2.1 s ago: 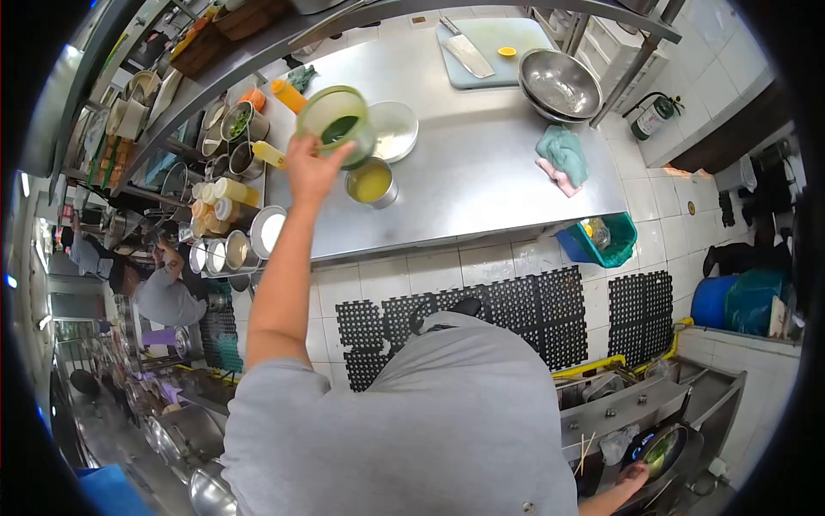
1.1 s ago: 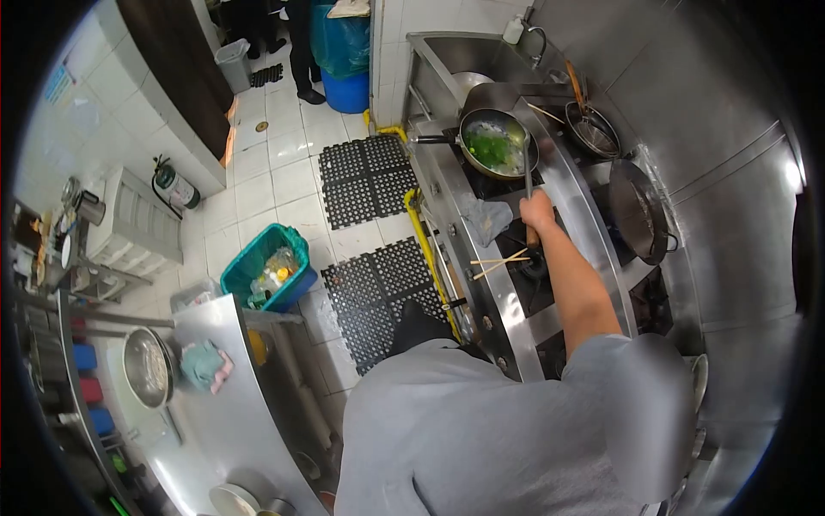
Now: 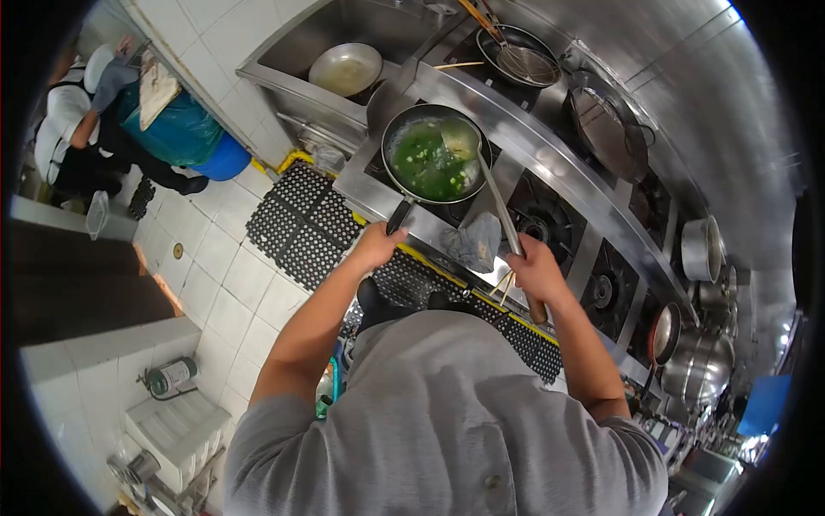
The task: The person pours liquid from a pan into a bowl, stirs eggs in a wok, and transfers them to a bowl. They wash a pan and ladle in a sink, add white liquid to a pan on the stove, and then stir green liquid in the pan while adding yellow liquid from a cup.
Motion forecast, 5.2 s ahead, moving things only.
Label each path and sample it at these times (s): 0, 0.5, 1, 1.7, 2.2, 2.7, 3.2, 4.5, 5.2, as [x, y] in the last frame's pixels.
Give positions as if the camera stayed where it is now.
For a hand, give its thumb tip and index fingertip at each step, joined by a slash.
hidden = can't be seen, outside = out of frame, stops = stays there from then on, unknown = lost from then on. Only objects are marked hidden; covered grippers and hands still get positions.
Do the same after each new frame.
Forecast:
long steel ladle with wooden handle: [500, 210] [457, 218] [490, 199] [468, 209] [483, 209] [459, 205] [497, 208] [467, 197] [485, 200]
left hand: [406, 230]/[395, 239] [392, 225]/[395, 243] [470, 257]/[479, 242] [474, 274]/[483, 253] [361, 289]/[359, 279] [329, 337]/[329, 340] [327, 310]/[326, 314] [409, 225]/[412, 245] [408, 226]/[412, 247]
right hand: [514, 256]/[511, 245] [481, 250]/[464, 247] [503, 246]/[497, 241] [496, 232]/[476, 232] [516, 280]/[518, 268] [489, 271]/[492, 247] [512, 270]/[516, 254] [463, 246]/[461, 239] [502, 263]/[495, 254]

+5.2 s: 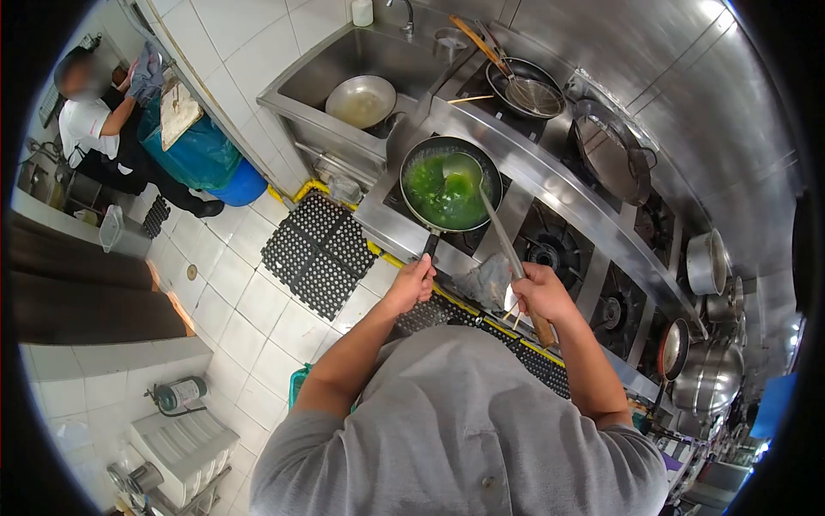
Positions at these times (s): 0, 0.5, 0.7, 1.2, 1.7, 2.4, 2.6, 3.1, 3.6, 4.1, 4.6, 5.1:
long steel ladle with wooden handle: [499, 230] [491, 246] [481, 250] [502, 232] [479, 224] [512, 233] [514, 234] [486, 250] [504, 236] [477, 232] [535, 240] [515, 224]
left hand: [427, 255]/[430, 274] [430, 255]/[434, 274] [432, 255]/[437, 273] [373, 307]/[370, 320] [397, 279]/[397, 289] [448, 260]/[437, 279] [445, 265]/[436, 278] [445, 264]/[436, 278] [411, 259]/[421, 275] [413, 285]/[419, 291] [432, 278]/[439, 284] [434, 479]/[443, 477]
right hand: [516, 287]/[509, 279] [499, 299]/[494, 294] [505, 280]/[488, 278] [506, 285]/[501, 277] [476, 271]/[474, 267] [520, 287]/[515, 282] [519, 285]/[522, 283] [510, 278]/[490, 273] [504, 287]/[502, 278] [480, 260]/[472, 255] [551, 267]/[540, 263] [518, 243]/[522, 242]

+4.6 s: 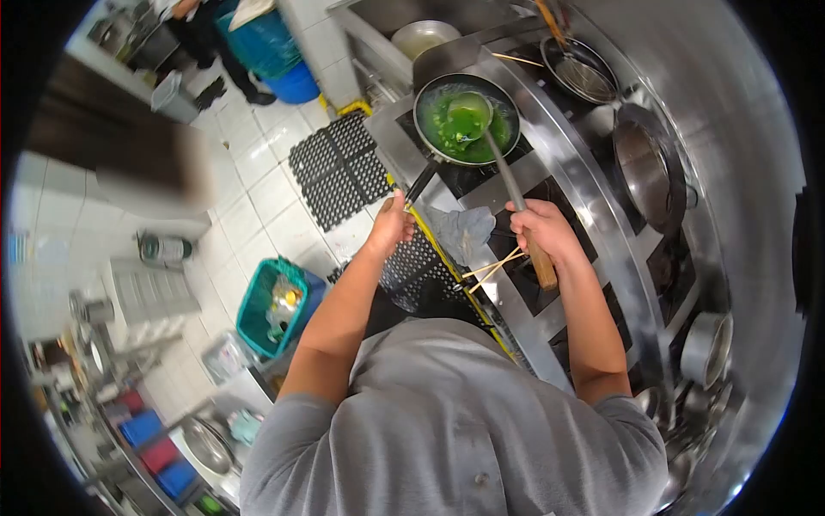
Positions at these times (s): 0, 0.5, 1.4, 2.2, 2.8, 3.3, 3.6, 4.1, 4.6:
long steel ladle with wooden handle: [508, 181] [510, 178] [495, 183] [505, 191] [498, 182] [492, 168] [489, 164] [491, 166] [494, 172]
steel cup of yellow liquid: hidden outside outside [263, 244] [404, 70] [449, 64] [458, 63] [468, 61] [468, 66]
left hand: [400, 191]/[409, 204] [325, 408]/[335, 412] outside [242, 262]/[250, 260] [381, 83]/[381, 86] [426, 72]/[421, 75] [436, 67]/[430, 69] [445, 64]/[439, 67] [445, 67]/[441, 69]
right hand: [515, 216]/[508, 211] [508, 201]/[513, 203] [499, 208]/[500, 216] [513, 209]/[500, 206] [483, 248]/[484, 236] [486, 227]/[479, 217] [491, 218]/[478, 210] [496, 220]/[482, 210] [500, 224]/[483, 216]

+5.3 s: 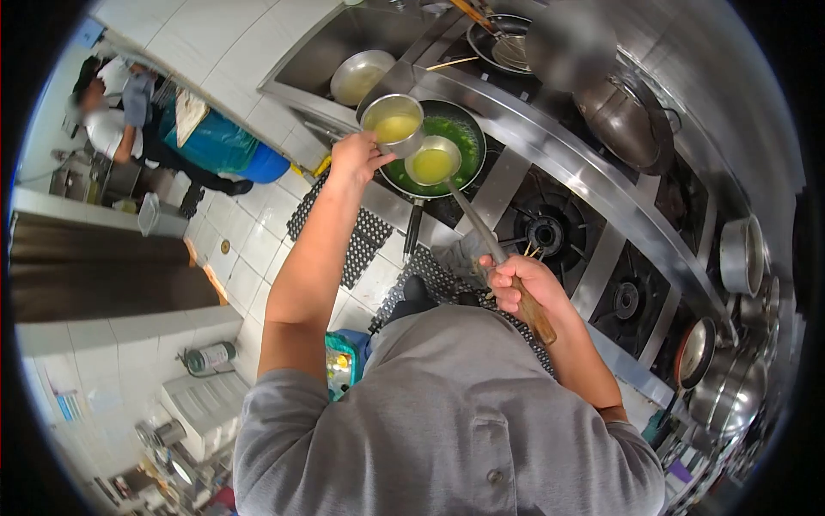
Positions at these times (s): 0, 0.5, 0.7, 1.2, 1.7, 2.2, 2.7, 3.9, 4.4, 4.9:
long steel ladle with wooden handle: [477, 224] [481, 226] [475, 233] [471, 231] [478, 250] [483, 214] [484, 216] [397, 227] [393, 223] [413, 193]
steel cup of yellow liquid: [393, 125] [268, 284] [285, 446] outside outside hidden hidden hidden hidden hidden
left hand: [374, 132]/[375, 136] [266, 320]/[271, 316] [293, 463]/[297, 465] outside outside outside [391, 428]/[389, 428] [403, 226]/[408, 229] [391, 229]/[396, 232] [328, 327]/[330, 333]
right hand: [503, 269]/[486, 264] [521, 244]/[499, 248] [512, 243]/[493, 249] [502, 227]/[485, 232] [454, 259]/[449, 260] [495, 213]/[485, 217] [509, 224]/[495, 226] [419, 259]/[403, 255] [415, 255]/[403, 252] [433, 225]/[425, 220]

